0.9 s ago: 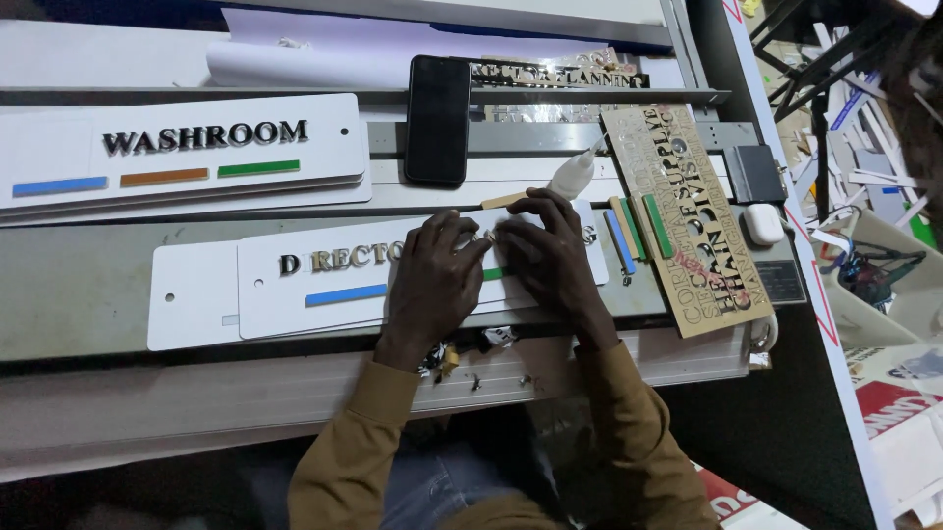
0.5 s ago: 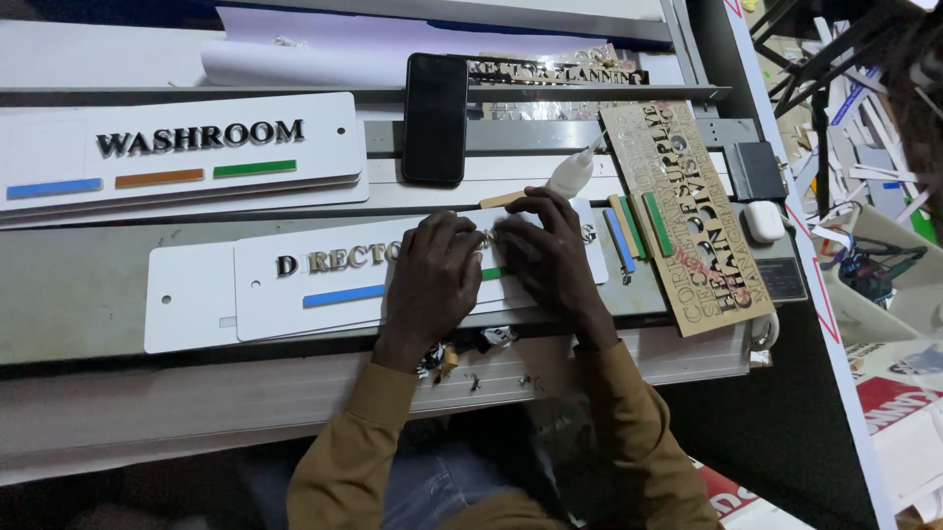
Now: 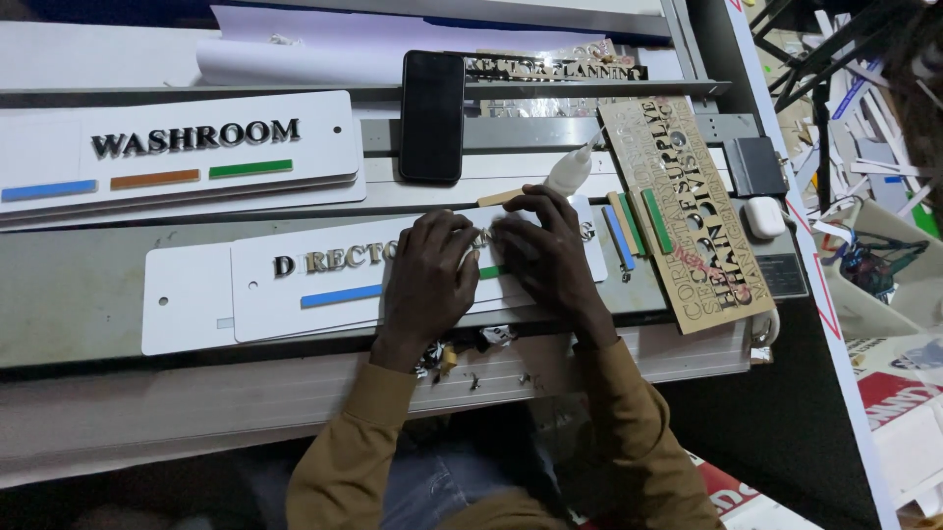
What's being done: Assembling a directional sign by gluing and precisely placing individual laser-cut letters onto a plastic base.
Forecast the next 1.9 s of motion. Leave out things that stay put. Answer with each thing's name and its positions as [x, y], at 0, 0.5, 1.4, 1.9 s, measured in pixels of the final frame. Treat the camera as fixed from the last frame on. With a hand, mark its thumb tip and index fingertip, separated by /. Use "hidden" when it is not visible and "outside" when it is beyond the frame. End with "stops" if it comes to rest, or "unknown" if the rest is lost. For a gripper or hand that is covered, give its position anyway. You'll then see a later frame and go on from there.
small laser-cut letter: [483, 236] [483, 234] [500, 234] [517, 363]
left hand: [476, 252]/[478, 236] [474, 249]/[476, 232] [462, 241]/[468, 213] [511, 364]/[516, 324]
right hand: [503, 246]/[496, 227] [504, 242]/[497, 222] [512, 236]/[503, 220] [559, 364]/[541, 345]

